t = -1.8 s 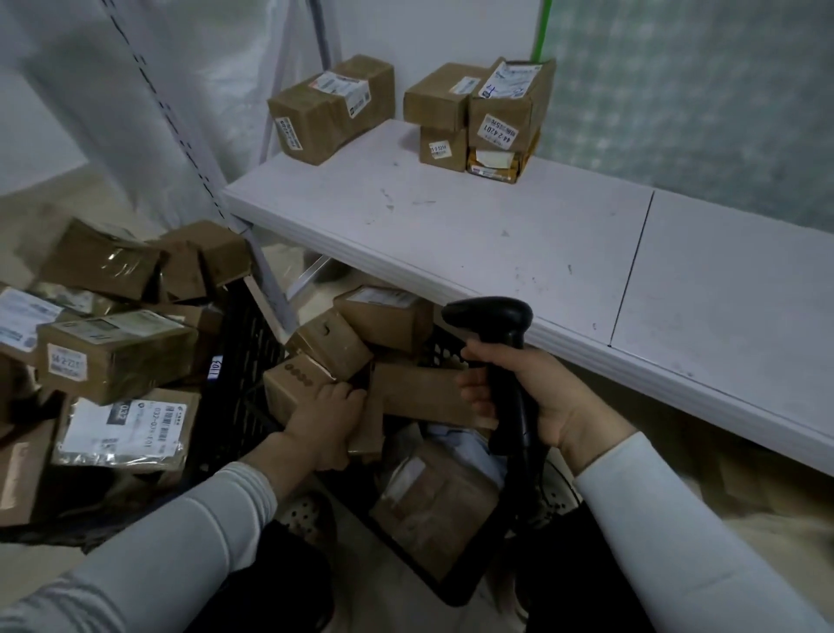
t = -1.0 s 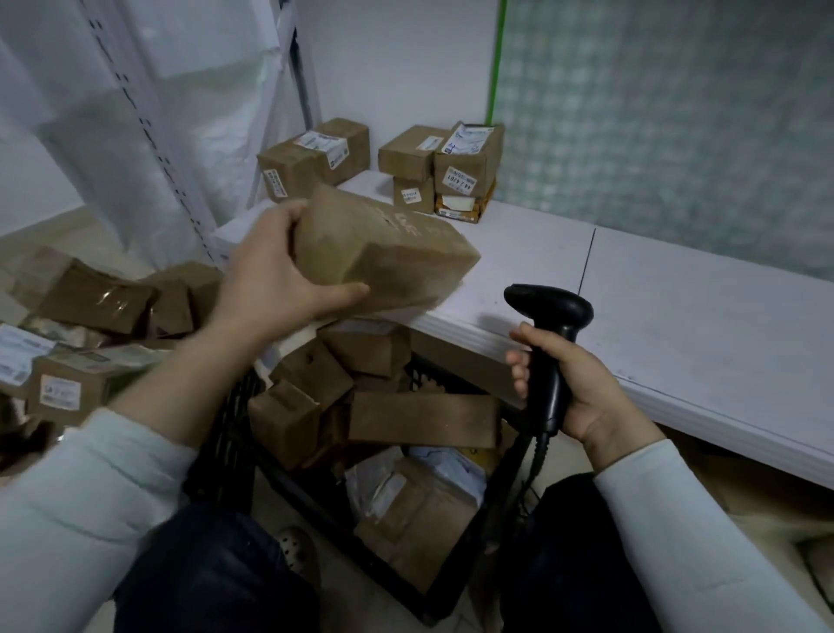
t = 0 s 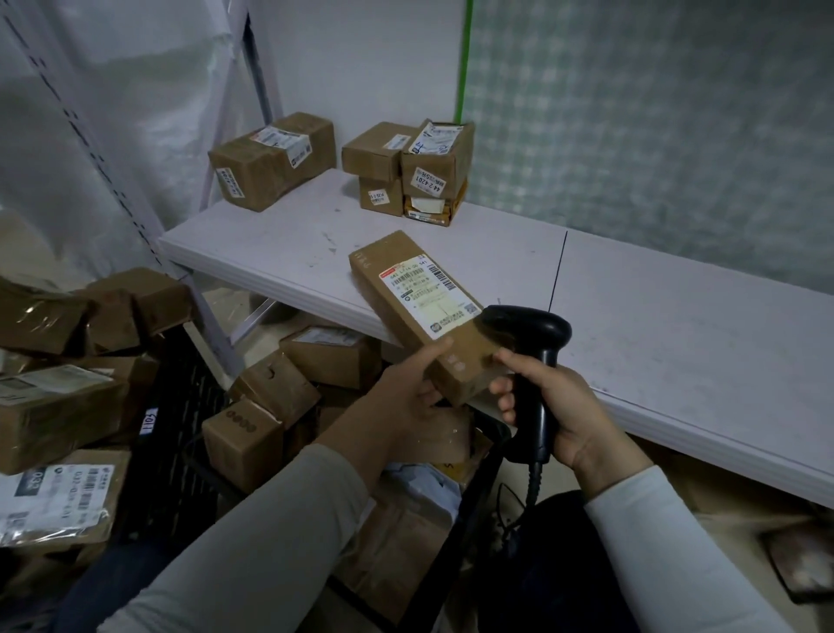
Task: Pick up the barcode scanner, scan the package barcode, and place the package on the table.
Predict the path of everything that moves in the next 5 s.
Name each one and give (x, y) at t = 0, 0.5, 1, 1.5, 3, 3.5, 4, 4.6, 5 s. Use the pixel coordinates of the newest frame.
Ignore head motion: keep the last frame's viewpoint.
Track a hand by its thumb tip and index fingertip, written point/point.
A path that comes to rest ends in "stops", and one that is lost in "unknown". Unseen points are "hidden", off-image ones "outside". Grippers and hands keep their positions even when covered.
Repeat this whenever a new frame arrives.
black handheld barcode scanner: (530, 369) (524, 331) (521, 314) (513, 297) (303, 158) (331, 187) (399, 330) (458, 328) (529, 317)
long cardboard box with red-marked label: (427, 313) (371, 226) (335, 212) (326, 222) (265, 104) (258, 112) stops
long cardboard box with 032 label: (437, 437) (437, 437) (437, 437) (437, 437) (437, 437) (437, 437) (382, 401) (372, 423) hidden
left hand: (454, 342)/(454, 361) (431, 327)/(407, 298) (417, 309)/(371, 283) (341, 291)/(338, 287) (255, 125)/(202, 73) (289, 199)/(249, 170) (373, 461)/(361, 394) (321, 468)/(330, 392) (332, 387)/(332, 332)
right hand: (497, 354)/(486, 360) (502, 295)/(472, 333) (483, 271)/(461, 303) (461, 289)/(461, 282) (278, 154)/(281, 158) (306, 194)/(309, 197) (374, 341)/(377, 348) (425, 337)/(430, 338) (490, 315)/(495, 311)

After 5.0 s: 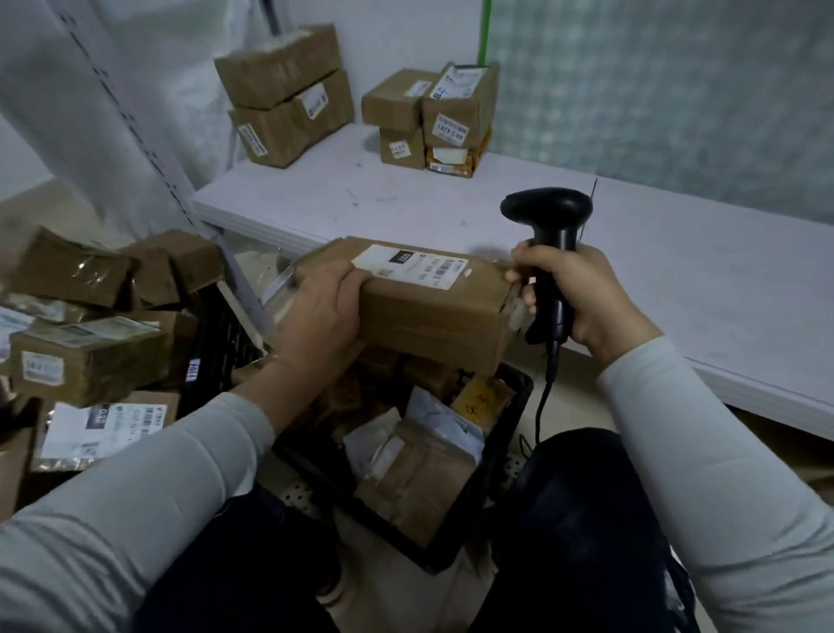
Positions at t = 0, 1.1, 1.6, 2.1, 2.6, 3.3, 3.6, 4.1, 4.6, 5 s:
black handheld barcode scanner: (551, 255) (546, 255) (527, 256) (493, 223) (478, 232) (328, 86) (289, 23) (266, 14) (286, 30) (310, 60)
long cardboard box with 032 label: (407, 300) (469, 260) (407, 209) (364, 191) (352, 213) (268, 41) outside (262, 9) (263, 7) (271, 17)
left hand: (358, 330)/(357, 276) (435, 258)/(443, 286) (395, 266)/(392, 264) (361, 253)/(350, 250) (323, 230)/(331, 251) (243, 61)/(244, 73) outside/(210, 3) outside outside/(205, 11) (241, 38)/(225, 36)
right hand: (511, 254)/(517, 250) (514, 241)/(514, 243) (488, 243)/(487, 248) (443, 225)/(457, 240) (428, 238)/(443, 227) (291, 81)/(308, 75) (258, 13)/(272, 5) (239, 1)/outside (255, 20)/(276, 21) (277, 60)/(286, 66)

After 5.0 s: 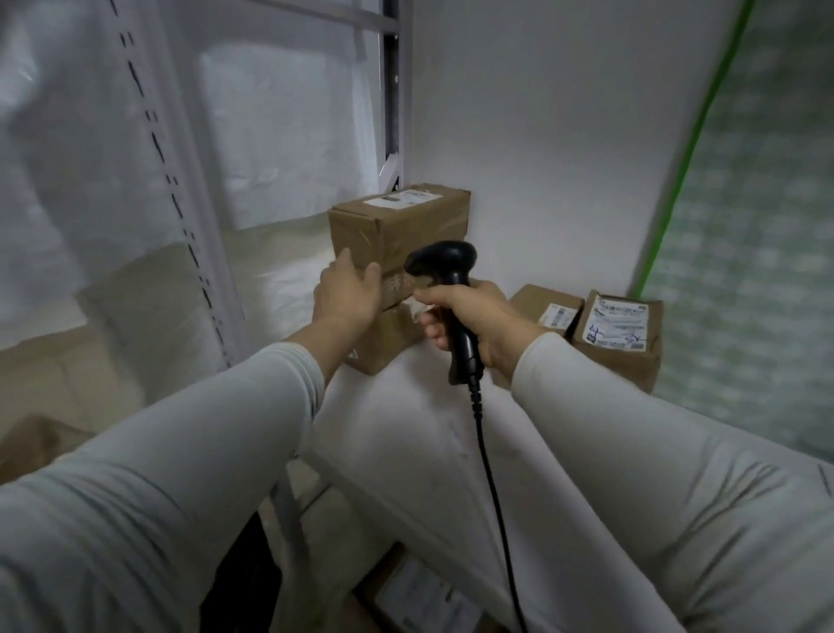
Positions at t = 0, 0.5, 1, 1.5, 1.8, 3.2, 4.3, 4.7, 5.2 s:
black handheld barcode scanner: (453, 303) outside outside outside outside outside outside (569, 529) (496, 448)
squarish taped cardboard box with 032 label: outside outside outside outside outside outside outside (472, 500) (429, 398)
left hand: (370, 262)/(351, 254) outside/(364, 616) outside outside outside outside/(515, 621) outside (433, 457)/(450, 502) (430, 397)/(410, 366)
right hand: (412, 299)/(422, 306) outside outside outside outside outside outside (520, 507)/(529, 478) (459, 451)/(463, 430)

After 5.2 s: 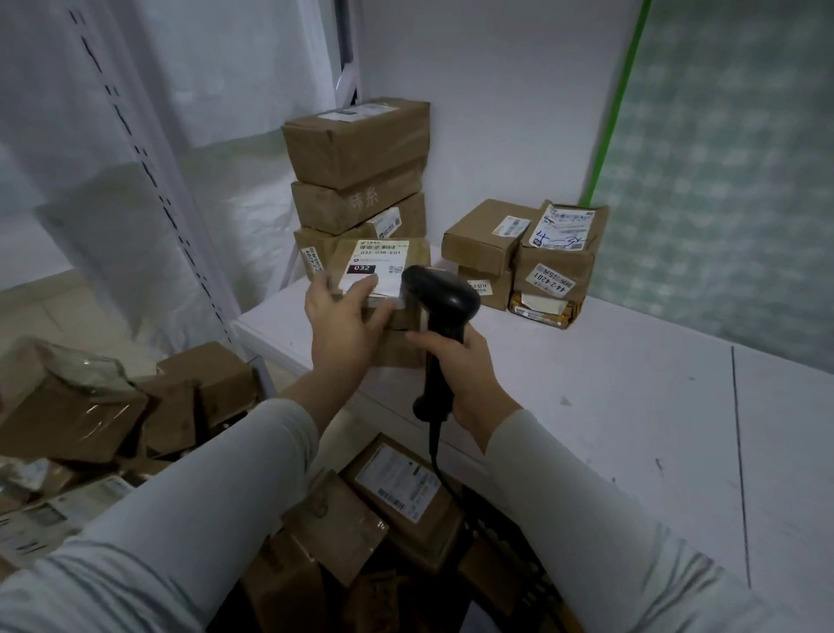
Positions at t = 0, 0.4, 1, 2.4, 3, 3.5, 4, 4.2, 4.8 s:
black handheld barcode scanner: (439, 333) (447, 339) (444, 339) (459, 343) (459, 346) (467, 467) (460, 586) (451, 565) (485, 592)
squarish taped cardboard box with 032 label: (380, 294) (393, 264) (426, 234) (440, 236) stops
small flat cardboard box: (489, 235) (489, 235) (489, 235) (435, 188) (436, 182) (434, 192) stops
small cardboard box with handwritten 4-2-8 label: (335, 526) (335, 526) (335, 526) (335, 526) (335, 526) (335, 526) (335, 526) (347, 529) (355, 513)
left hand: (384, 296)/(366, 271) (381, 263)/(377, 246) (417, 230)/(406, 212) (410, 170)/(403, 187) (423, 185)/(437, 205) (381, 361)/(376, 368) (337, 473)/(288, 478) (354, 464)/(325, 467) (345, 507)/(331, 509)
right hand: (406, 335)/(413, 321) (413, 341)/(418, 333) (413, 332)/(418, 315) (427, 336)/(433, 320) (430, 339)/(434, 324) (424, 469)/(427, 454) (415, 597)/(419, 580) (411, 576)/(418, 570) (437, 599)/(441, 576)

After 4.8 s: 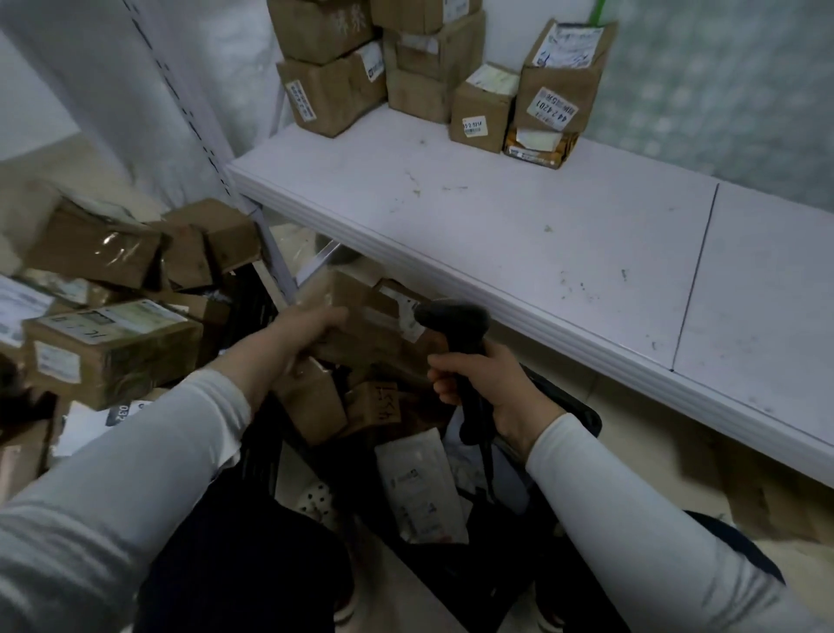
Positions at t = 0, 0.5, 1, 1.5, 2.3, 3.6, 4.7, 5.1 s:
black handheld barcode scanner: (465, 359) (483, 375) (496, 372) (445, 421) (439, 402) (522, 212) (468, 140) (449, 212)
small cardboard box with handwritten 4-2-8 label: (358, 320) (380, 370) (373, 376) (324, 384) (315, 379) (393, 105) outside outside
left hand: (350, 310)/(338, 315) (358, 453)/(332, 326) (330, 383)/(346, 355) (325, 335)/(303, 325) (312, 322)/(301, 320) (349, 77)/(353, 116) outside (374, 53)/(362, 32)
right hand: (426, 361)/(431, 353) (443, 368)/(450, 354) (447, 381)/(457, 367) (436, 468)/(449, 457) (435, 456)/(453, 451) (486, 183)/(484, 190) (441, 119)/(440, 121) (414, 215)/(416, 208)

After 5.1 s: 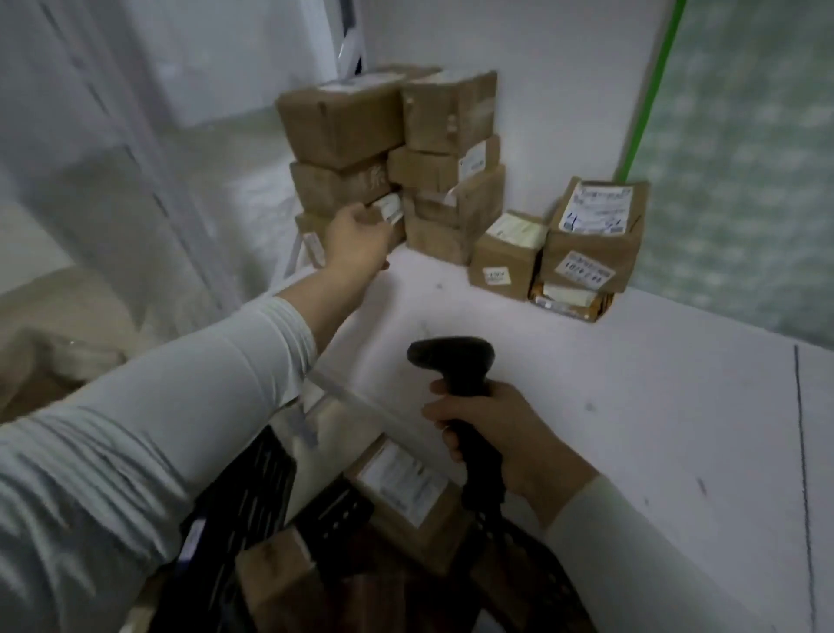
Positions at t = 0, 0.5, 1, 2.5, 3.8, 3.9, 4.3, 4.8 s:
black handheld barcode scanner: (467, 407) (417, 581) (421, 610) outside (531, 147) (517, 120) (484, 133) (459, 170)
small oblong cardboard box with printed end: (280, 581) (298, 595) (294, 571) (322, 586) (389, 75) (385, 39) (377, 7) (374, 42)
left hand: (385, 224)/(375, 203) (318, 569)/(273, 516) (281, 624)/(262, 526) outside/(266, 543) (402, 108)/(361, 88) (400, 60)/(351, 44) (405, 19)/(346, 6) (387, 63)/(330, 36)
right hand: (422, 411)/(426, 398) (372, 603)/(382, 594) (374, 620)/(382, 609) outside (485, 95)/(485, 125) (478, 68)/(473, 97) (455, 92)/(453, 109) (431, 137)/(432, 150)

